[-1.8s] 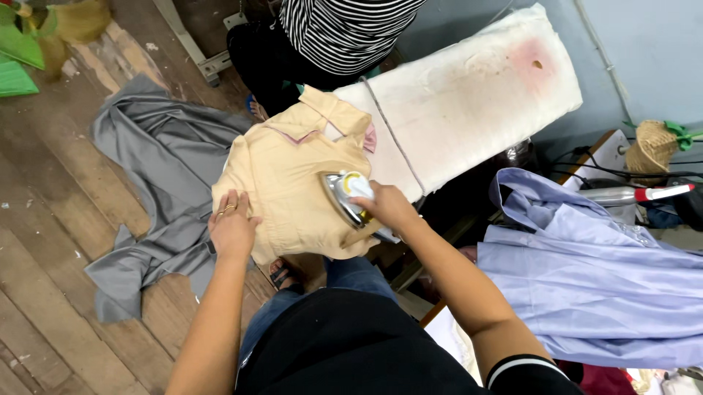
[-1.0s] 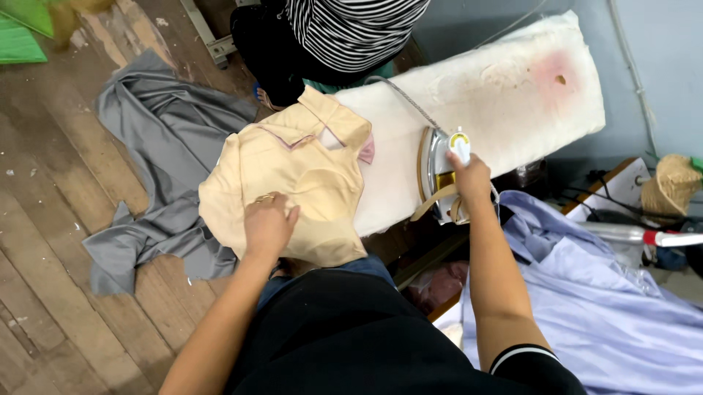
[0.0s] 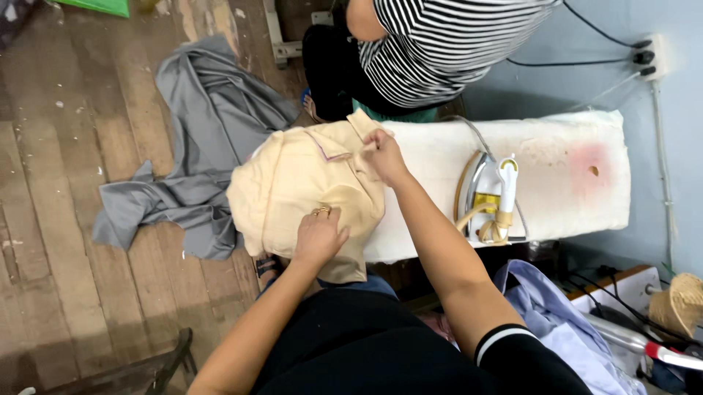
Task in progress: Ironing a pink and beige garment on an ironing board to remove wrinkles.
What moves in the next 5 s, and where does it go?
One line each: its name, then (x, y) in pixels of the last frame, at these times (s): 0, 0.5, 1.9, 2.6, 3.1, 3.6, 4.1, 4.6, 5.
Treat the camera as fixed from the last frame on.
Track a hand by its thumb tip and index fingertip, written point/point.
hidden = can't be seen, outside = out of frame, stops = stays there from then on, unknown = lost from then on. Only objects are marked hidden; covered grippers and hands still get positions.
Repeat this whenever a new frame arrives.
beige and pink garment: (305, 192) (230, 183) (232, 203) (237, 209) (235, 211) (232, 219) (237, 217) stops
chrome iron with white handle: (488, 200) (488, 200) (488, 200) (485, 200) (358, 203) (264, 192) (255, 182) (263, 194) (283, 208)
left hand: (348, 226)/(336, 210) (286, 208)/(242, 176) (259, 238)/(258, 235) (267, 242)/(268, 240) (270, 242)/(271, 241) (272, 247)/(274, 240) (277, 248)/(279, 241) stops
right hand: (363, 150)/(365, 140) (254, 142)/(252, 124) (259, 156)/(261, 153) (496, 192)/(501, 209) (355, 196)/(364, 196) (253, 192)/(276, 184) (245, 185)/(266, 172) (255, 197)/(275, 181) (277, 213)/(292, 196)

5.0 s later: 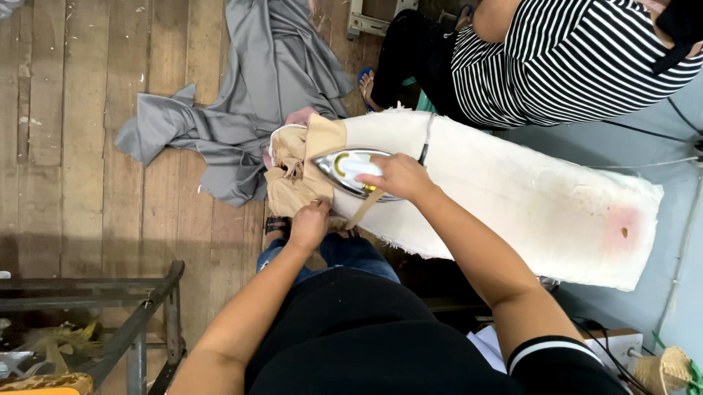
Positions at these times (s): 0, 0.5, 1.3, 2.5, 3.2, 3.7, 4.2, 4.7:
beige and pink garment: (300, 167) (302, 166) (279, 110) (373, 165) (362, 158) (388, 151) (387, 145) (380, 147)
chrome iron with white handle: (359, 173) (375, 168) (493, 205) stops
left hand: (327, 213)/(327, 208) (324, 210)/(325, 207) (252, 115)/(250, 111) (349, 113)/(339, 99) (361, 85)/(358, 92) (407, 75)/(405, 79) (386, 125)/(390, 107) (391, 191)/(395, 177)
right hand: (359, 176)/(371, 164) (373, 167)/(388, 163) (504, 191)/(500, 206) (434, 130)/(441, 123) (417, 186)/(407, 185) (420, 216)/(419, 213) (400, 200)/(429, 182) (428, 191)/(445, 184)

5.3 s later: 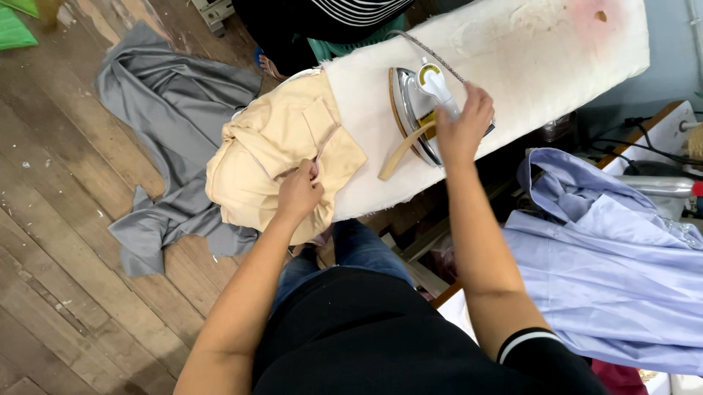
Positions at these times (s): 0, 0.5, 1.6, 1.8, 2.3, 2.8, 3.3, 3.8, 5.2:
beige and pink garment: (283, 154) (278, 154) (276, 158) (274, 156) (275, 159) (272, 163) (273, 161) (270, 163) (263, 164)
chrome iron with white handle: (426, 113) (388, 166) (366, 169) (364, 179) (389, 164) (380, 167) (387, 182) (382, 187) (352, 174)
left hand: (321, 184)/(313, 174) (323, 177)/(317, 175) (317, 179)/(313, 182) (315, 180)/(311, 183) (329, 185)/(318, 192) (324, 194)/(316, 202) (318, 197)/(320, 189) (335, 203)/(319, 193) (300, 221)/(294, 220)
right hand: (434, 108)/(461, 87) (384, 164)/(399, 162) (356, 168)/(374, 166) (357, 178)/(374, 174) (387, 156)/(398, 157) (370, 162)/(384, 159) (370, 180)/(387, 170) (364, 187)/(382, 180) (348, 190)/(362, 174)

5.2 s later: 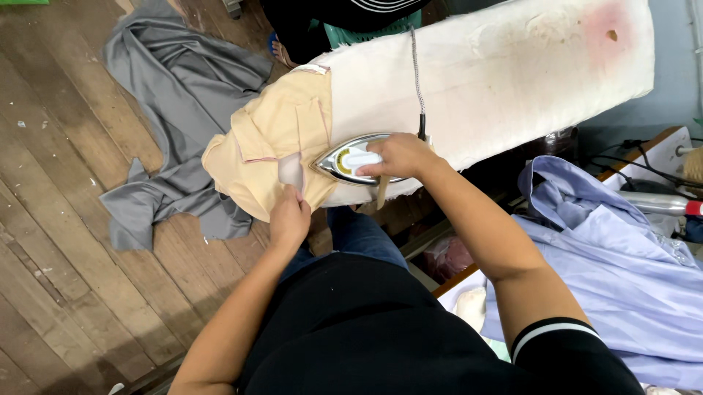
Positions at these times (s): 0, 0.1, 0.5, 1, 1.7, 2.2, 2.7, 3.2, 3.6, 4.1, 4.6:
beige and pink garment: (272, 140) (270, 142) (267, 147) (272, 141) (260, 158) (261, 159) (268, 145) (271, 137) (283, 176) (283, 172) (292, 158)
chrome iron with white handle: (360, 160) (355, 159) (337, 164) (343, 172) (276, 136) (277, 141) (332, 135) (372, 136) (366, 129) (344, 167) (352, 190)
left hand: (303, 202)/(298, 201) (301, 203)/(296, 202) (293, 209)/(288, 211) (248, 170)/(243, 156) (243, 167)/(230, 151) (243, 173)/(240, 160) (260, 163)/(254, 142) (277, 154)/(277, 153) (345, 223)/(345, 225) (290, 155)/(290, 138) (303, 97)/(311, 93)
right hand: (356, 174)/(371, 161) (351, 174)/(367, 161) (333, 178)/(347, 163) (336, 184)/(351, 171) (257, 136)/(278, 132) (255, 137)/(283, 132) (309, 129)/(328, 128) (365, 126)/(377, 131) (362, 131)/(379, 128) (330, 173)/(349, 163) (346, 192)/(361, 193)

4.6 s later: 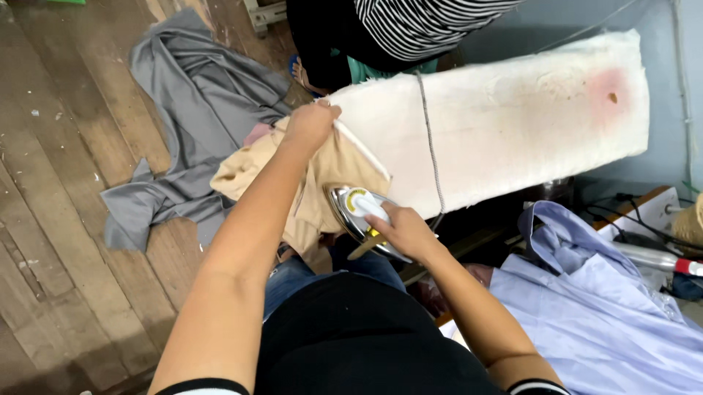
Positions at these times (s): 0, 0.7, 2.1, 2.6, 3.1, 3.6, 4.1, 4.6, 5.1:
beige and pink garment: (308, 181) (291, 184) (300, 182) (304, 181) (297, 177) (293, 179) (301, 178) (298, 181) (292, 183)
chrome iron with white handle: (368, 219) (342, 179) (375, 179) (395, 195) (351, 196) (347, 201) (354, 216) (363, 196) (335, 173)
left hand: (326, 125)/(334, 122) (297, 205)/(292, 204) (305, 217)/(304, 197) (347, 238)/(350, 232) (302, 209)/(290, 210) (306, 209)/(303, 213) (284, 211)/(284, 205) (279, 212)/(275, 190) (278, 212)/(276, 190)
right hand: (363, 221)/(376, 223) (335, 175)/(352, 169) (363, 176)/(377, 171) (391, 198)/(398, 192) (344, 201)/(360, 196) (340, 205)/(358, 198) (349, 227)/(366, 217) (352, 195)/(369, 191) (325, 171)/(346, 173)

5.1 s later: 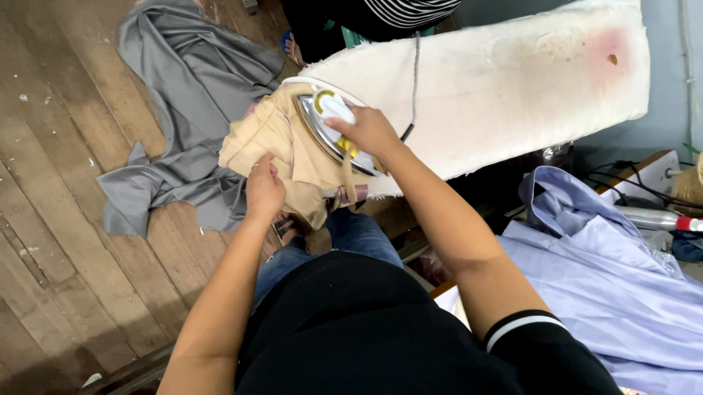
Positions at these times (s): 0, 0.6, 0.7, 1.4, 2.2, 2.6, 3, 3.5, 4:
beige and pink garment: (290, 148) (301, 142) (298, 140) (295, 140) (301, 145) (297, 146) (301, 143) (297, 141) (304, 139)
chrome iron with white handle: (333, 129) (364, 180) (346, 176) (333, 169) (387, 152) (357, 135) (375, 147) (355, 155) (373, 177)
left hand: (276, 178)/(273, 155) (291, 175)/(285, 170) (298, 174)/(288, 173) (290, 179)/(284, 178) (290, 178)/(284, 177) (288, 178)/(281, 177) (289, 177)/(283, 176) (289, 177)/(283, 176) (282, 167)/(278, 167)
right hand: (323, 126)/(344, 131) (364, 196)/(377, 183) (341, 185)/(355, 174) (321, 172)/(341, 167) (376, 145)/(389, 145) (345, 129)/(361, 131) (362, 142)/(376, 145) (347, 157)/(363, 155) (367, 188)/(378, 179)

